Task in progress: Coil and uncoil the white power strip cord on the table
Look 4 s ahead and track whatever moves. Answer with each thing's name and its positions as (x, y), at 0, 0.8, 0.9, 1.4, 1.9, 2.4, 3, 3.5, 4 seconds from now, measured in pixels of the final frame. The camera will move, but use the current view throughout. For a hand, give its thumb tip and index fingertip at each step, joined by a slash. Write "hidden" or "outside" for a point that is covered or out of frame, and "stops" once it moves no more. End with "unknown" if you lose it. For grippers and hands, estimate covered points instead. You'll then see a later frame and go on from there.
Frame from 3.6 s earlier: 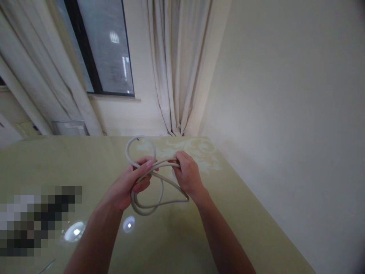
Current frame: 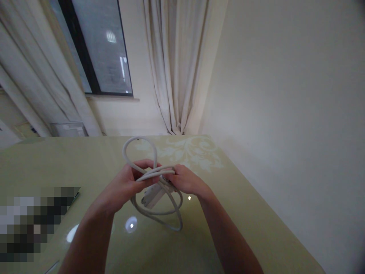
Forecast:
white power strip with cord: (156, 183) (159, 199) (157, 200) (148, 192) (140, 175) (156, 186) (155, 219) (186, 230) (186, 229)
left hand: (162, 178)/(161, 173) (164, 172)/(161, 161) (163, 174)/(161, 161) (157, 165)/(158, 158) (143, 148)/(142, 149) (130, 146)/(153, 149) (108, 149)/(101, 164) (121, 151)/(108, 169) (129, 150)/(125, 176)

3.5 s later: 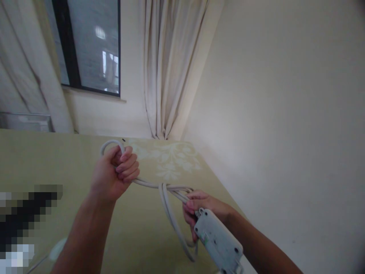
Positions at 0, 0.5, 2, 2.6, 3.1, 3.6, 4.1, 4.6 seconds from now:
white power strip with cord: (178, 204) (177, 205) hidden (126, 173) stops
left hand: (128, 147)/(118, 161) (137, 146)/(133, 167) unknown
right hand: (189, 204)/(191, 214) (190, 204)/(194, 210) (159, 177)/(157, 178) (179, 186)/(176, 187) (179, 186)/(176, 187) (178, 185)/(175, 184) (178, 185)/(176, 184) (159, 183)/(157, 183)

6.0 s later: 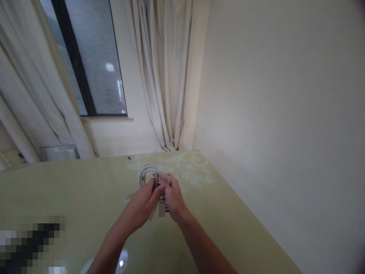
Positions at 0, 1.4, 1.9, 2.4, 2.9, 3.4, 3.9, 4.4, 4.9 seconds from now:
white power strip with cord: (154, 186) (154, 191) (147, 181) (144, 184) (164, 188) (167, 186) (162, 174) (167, 175) (170, 178)
left hand: (163, 184)/(163, 187) (162, 184)/(163, 182) (159, 185)/(161, 174) unknown

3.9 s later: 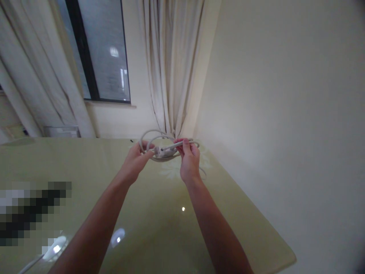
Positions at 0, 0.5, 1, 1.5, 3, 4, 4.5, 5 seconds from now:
white power strip with cord: (165, 149) (169, 152) (172, 155) (172, 156) (169, 159) (170, 160) (165, 177) (163, 169)
left hand: (158, 151)/(155, 149) (160, 151)/(155, 149) (144, 146)/(137, 143) (144, 153)/(149, 159) (139, 141)/(141, 142) (143, 140)/(137, 132) (162, 144)/(160, 150) (132, 135)/(134, 137)
right hand: (184, 137)/(178, 143) (190, 135)/(187, 140) (184, 138)/(183, 146) (195, 133)/(192, 144) (198, 131)/(198, 142) (191, 131)/(188, 144) (161, 144)/(158, 156) (189, 134)/(183, 140)

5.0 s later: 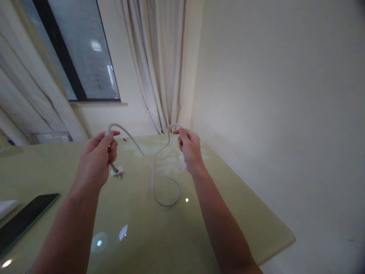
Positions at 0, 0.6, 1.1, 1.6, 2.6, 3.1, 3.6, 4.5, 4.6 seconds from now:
white power strip with cord: (155, 166) (162, 158) (159, 158) (153, 164) (157, 149) (126, 145) (128, 157) (123, 149) (122, 150)
left hand: (117, 133)/(119, 134) (79, 119)/(95, 125) (77, 118)/(99, 121) (121, 131)/(120, 116) (145, 147)/(146, 158) (61, 122)/(60, 130) (149, 148)/(138, 159) (108, 133)/(106, 136) (110, 134)/(111, 137)
right hand: (180, 126)/(174, 133) (210, 141)/(202, 143) (198, 138)/(197, 135) (145, 173)/(149, 176) (163, 135)/(162, 138) (160, 141)/(157, 149) (135, 179)/(141, 177) (165, 134)/(169, 144) (165, 137)/(169, 144)

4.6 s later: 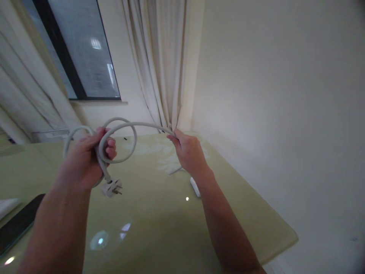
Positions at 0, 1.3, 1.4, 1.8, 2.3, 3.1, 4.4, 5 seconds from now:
white power strip with cord: (123, 149) (99, 150) (104, 153) (105, 162) (133, 160) (147, 168) (156, 154) (186, 155)
left hand: (110, 133)/(112, 135) (76, 125)/(77, 137) (101, 124)/(99, 138) (152, 144)/(149, 159) (133, 136)/(134, 147) (144, 141)/(136, 160) (152, 157)/(147, 159) (161, 162)/(158, 161)
right hand: (166, 135)/(170, 143) (154, 147)/(158, 152) (149, 153)/(154, 158) (129, 178)/(139, 179) (161, 135)/(169, 146) (158, 138)/(152, 137) (168, 132)/(169, 140) (195, 143)/(195, 144)

